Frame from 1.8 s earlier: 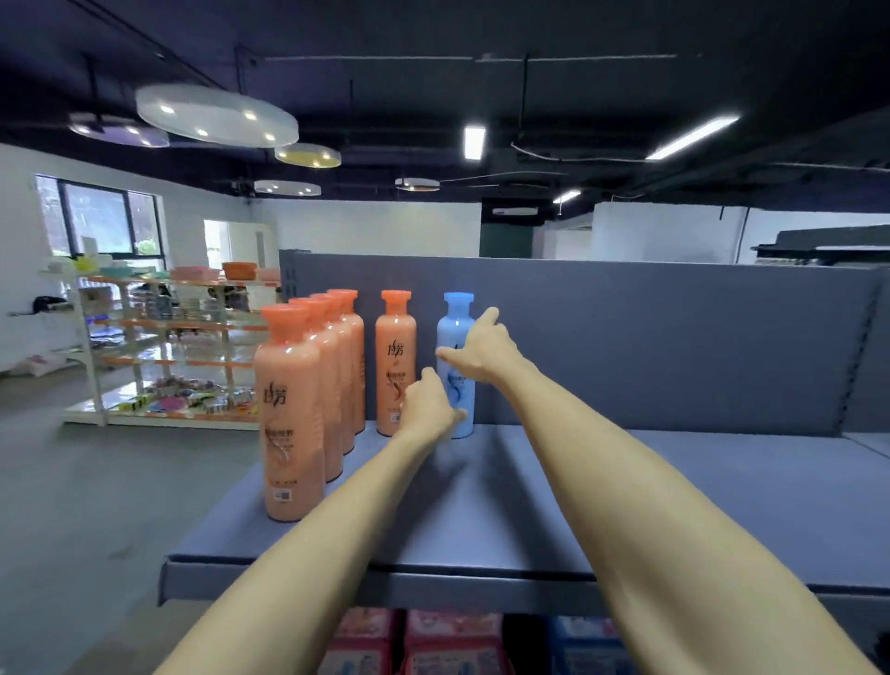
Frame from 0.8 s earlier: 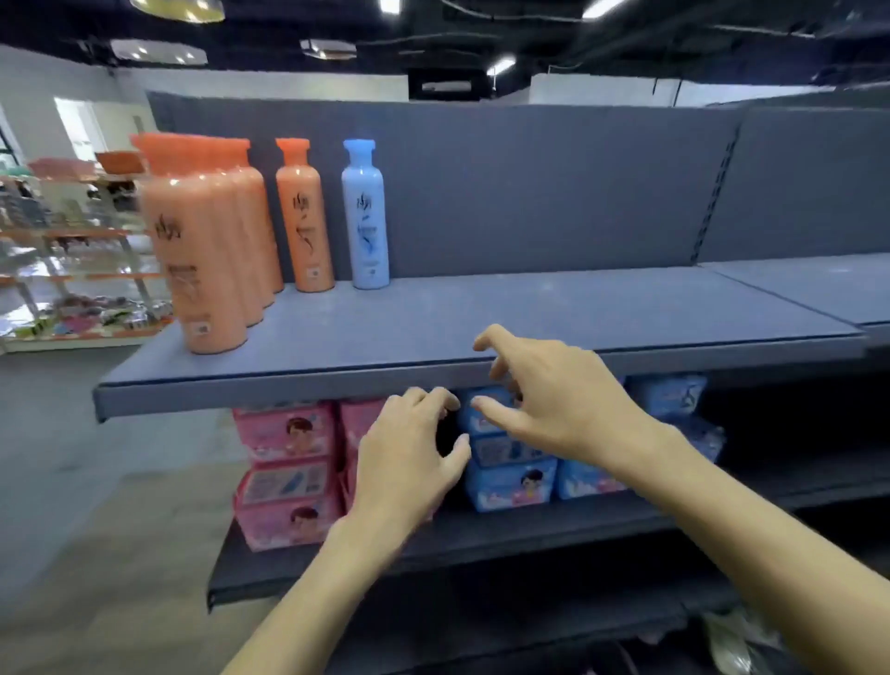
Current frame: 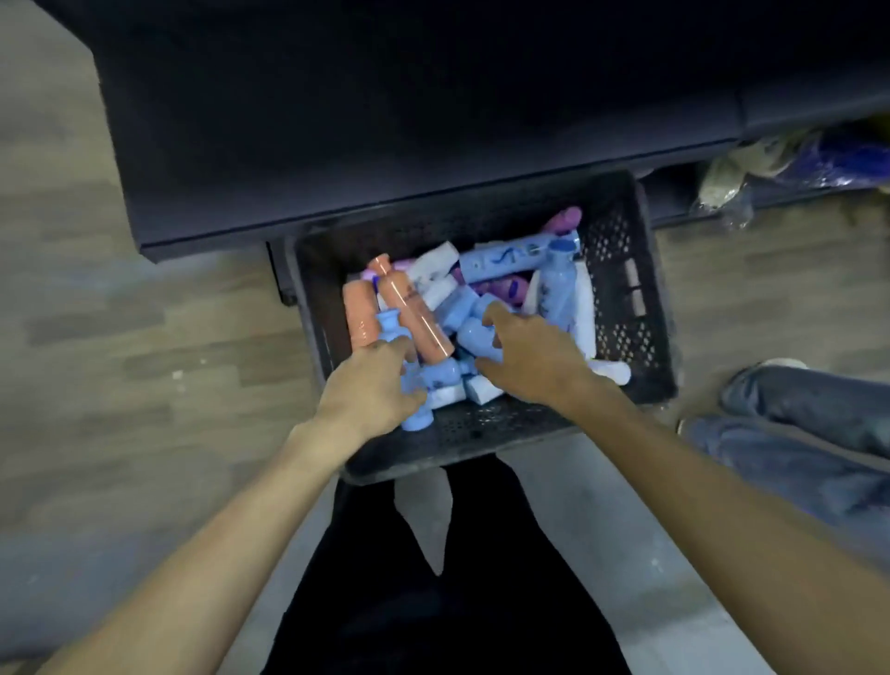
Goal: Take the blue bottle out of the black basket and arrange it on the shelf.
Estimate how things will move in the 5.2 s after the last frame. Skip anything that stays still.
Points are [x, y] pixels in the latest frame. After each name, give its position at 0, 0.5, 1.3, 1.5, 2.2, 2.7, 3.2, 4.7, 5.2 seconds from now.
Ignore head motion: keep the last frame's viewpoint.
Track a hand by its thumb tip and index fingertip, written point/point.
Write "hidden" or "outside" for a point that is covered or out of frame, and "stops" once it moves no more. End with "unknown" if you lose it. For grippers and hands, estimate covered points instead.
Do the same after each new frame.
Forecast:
blue shampoo bottle: [405, 367] [405, 367] [420, 372] [423, 360] [453, 195] hidden hidden hidden hidden
left hand: [420, 391]/[411, 363] [397, 401]/[390, 383] [399, 409]/[389, 388] [408, 410]/[389, 378] [465, 340]/[432, 236] unknown
right hand: [475, 358]/[488, 322] [396, 343]/[404, 321] [393, 354]/[405, 333] [407, 363]/[425, 338] [466, 240]/[448, 42] unknown

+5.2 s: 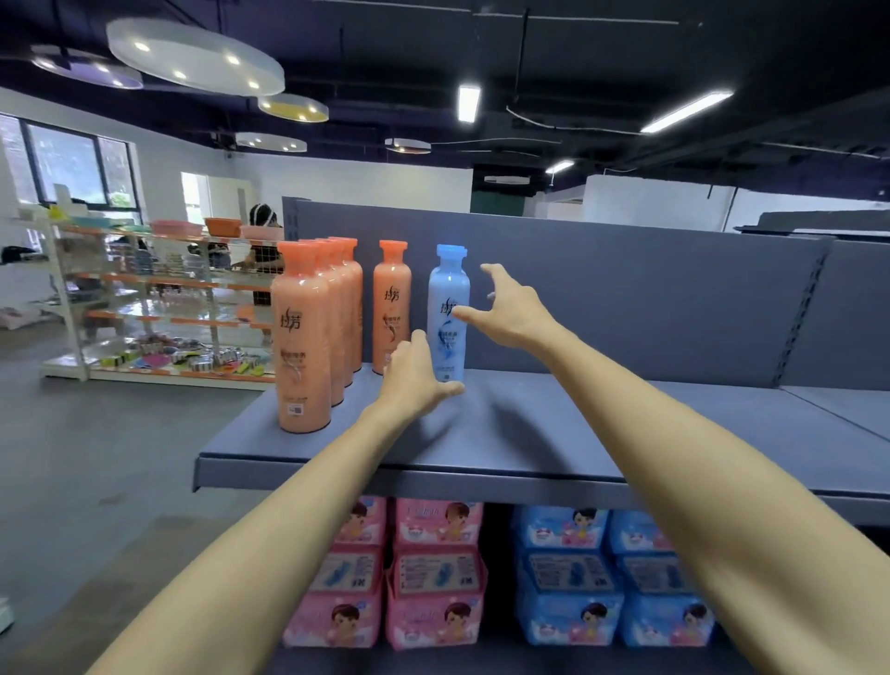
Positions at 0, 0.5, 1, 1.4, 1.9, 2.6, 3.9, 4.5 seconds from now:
blue shampoo bottle: outside outside outside outside outside outside outside [529, 592]
left hand: [464, 388]/[428, 356] [503, 464]/[484, 425] outside/[554, 658] outside outside outside outside outside/[515, 626]
right hand: [455, 308]/[485, 263] [517, 427]/[526, 387] [595, 667]/[600, 626] outside outside outside outside [518, 623]/[552, 550]

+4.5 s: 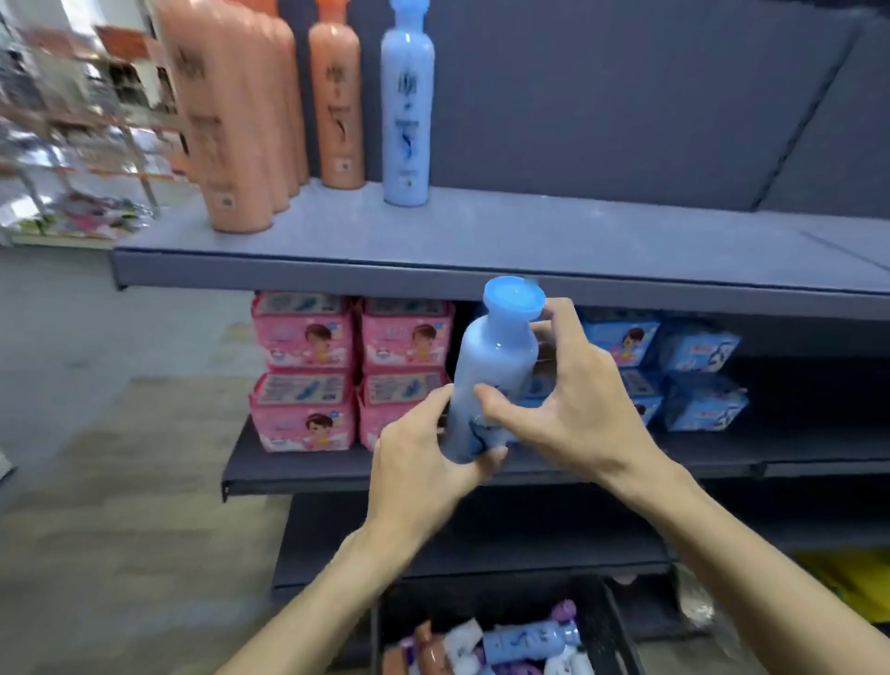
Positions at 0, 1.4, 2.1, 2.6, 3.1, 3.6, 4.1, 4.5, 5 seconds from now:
blue shampoo bottle: [492, 373] [407, 118] [410, 122] stops
left hand: [511, 449]/[477, 406] [428, 171]/[385, 159] [429, 167]/[387, 154] [421, 194]/[384, 157] [472, 219]/[452, 178] [579, 360]/[574, 318] [582, 526]/[574, 488] [539, 668]/[534, 638] outside/[508, 658]
right hand: [480, 393]/[518, 325] [396, 84]/[424, 47] [401, 85]/[427, 49] [440, 132]/[476, 80] [505, 176]/[512, 131] [614, 325]/[624, 282] [614, 493]/[621, 460] [599, 649]/[603, 623] outside/[560, 655]

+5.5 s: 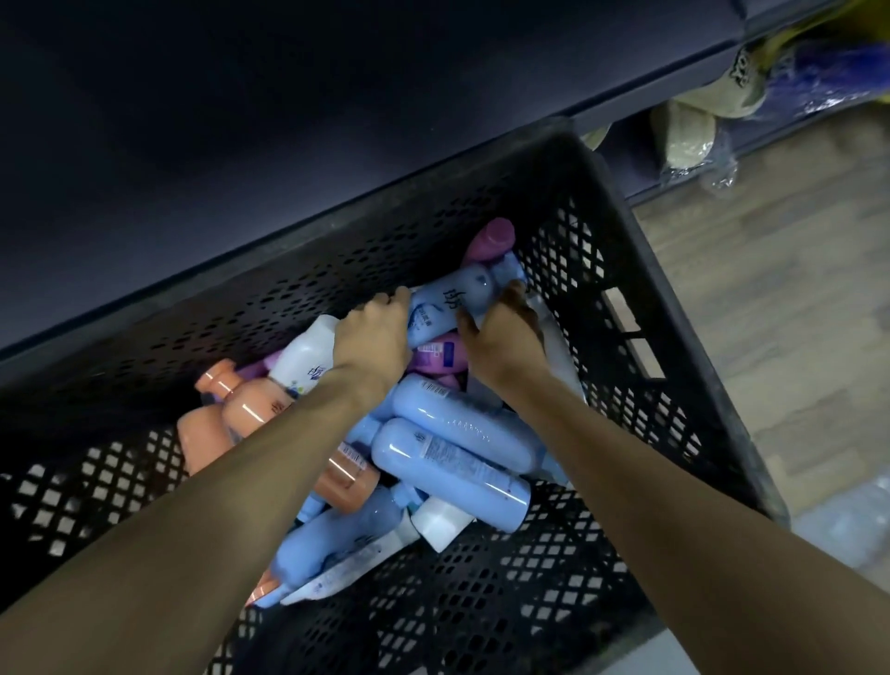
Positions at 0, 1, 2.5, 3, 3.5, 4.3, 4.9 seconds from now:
blue shampoo bottle: [448, 302] [397, 376] hidden hidden hidden hidden hidden
left hand: [400, 345]/[398, 301] [376, 458]/[337, 405] unknown
right hand: [461, 304]/[519, 280] [370, 350]/[460, 323] unknown

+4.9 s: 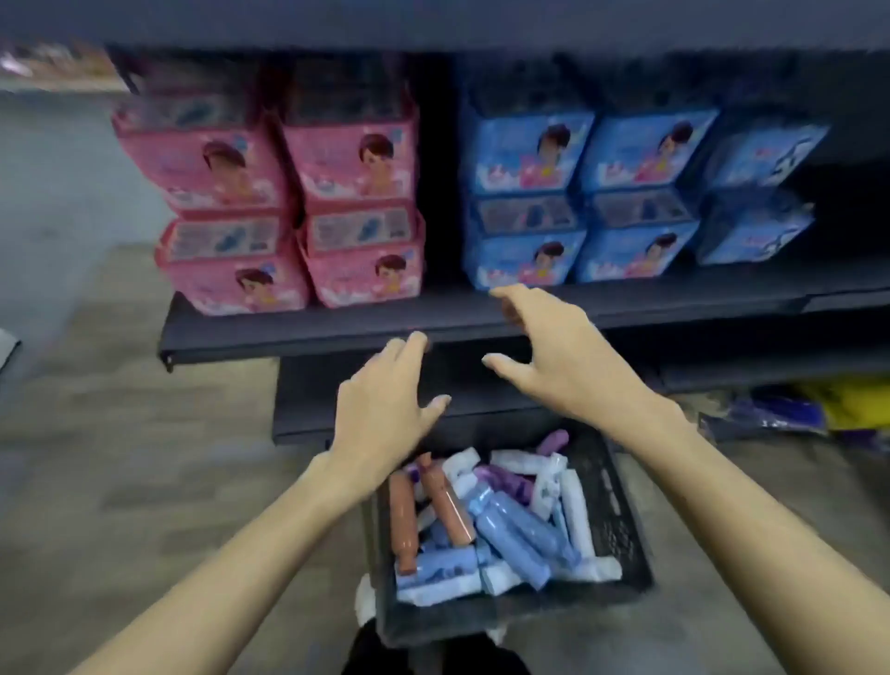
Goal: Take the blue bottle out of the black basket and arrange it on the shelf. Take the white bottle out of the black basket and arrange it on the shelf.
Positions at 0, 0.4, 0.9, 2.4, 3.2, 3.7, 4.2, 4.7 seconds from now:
orange shampoo bottle: [445, 501] [445, 501] [433, 487] [392, 223] hidden outside outside outside
left hand: [451, 399]/[426, 350] [441, 520]/[432, 486] [428, 533]/[421, 512] [450, 350]/[396, 311] outside outside outside outside
right hand: [482, 361]/[491, 296] [480, 500]/[481, 473] [437, 481]/[440, 463] [358, 271]/[412, 127] unknown

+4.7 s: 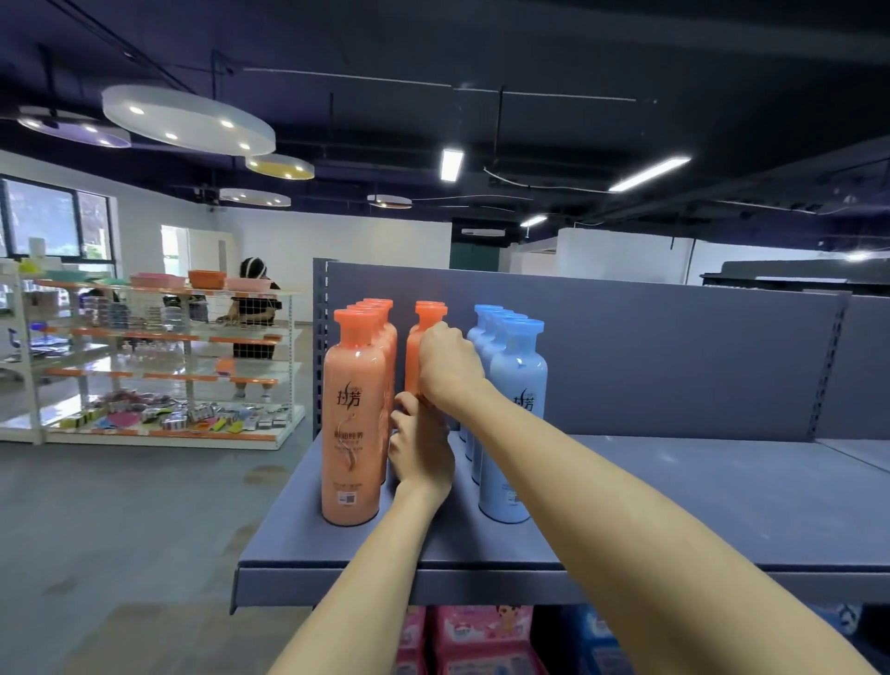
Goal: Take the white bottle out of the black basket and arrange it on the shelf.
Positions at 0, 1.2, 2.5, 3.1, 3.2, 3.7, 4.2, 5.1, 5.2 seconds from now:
orange shampoo bottle: [420, 369] [421, 388] stops
left hand: [444, 438]/[426, 433] [474, 642]/[442, 577] outside outside outside outside outside outside outside
right hand: [440, 349]/[438, 338] [506, 534]/[517, 476] outside outside outside outside outside outside outside

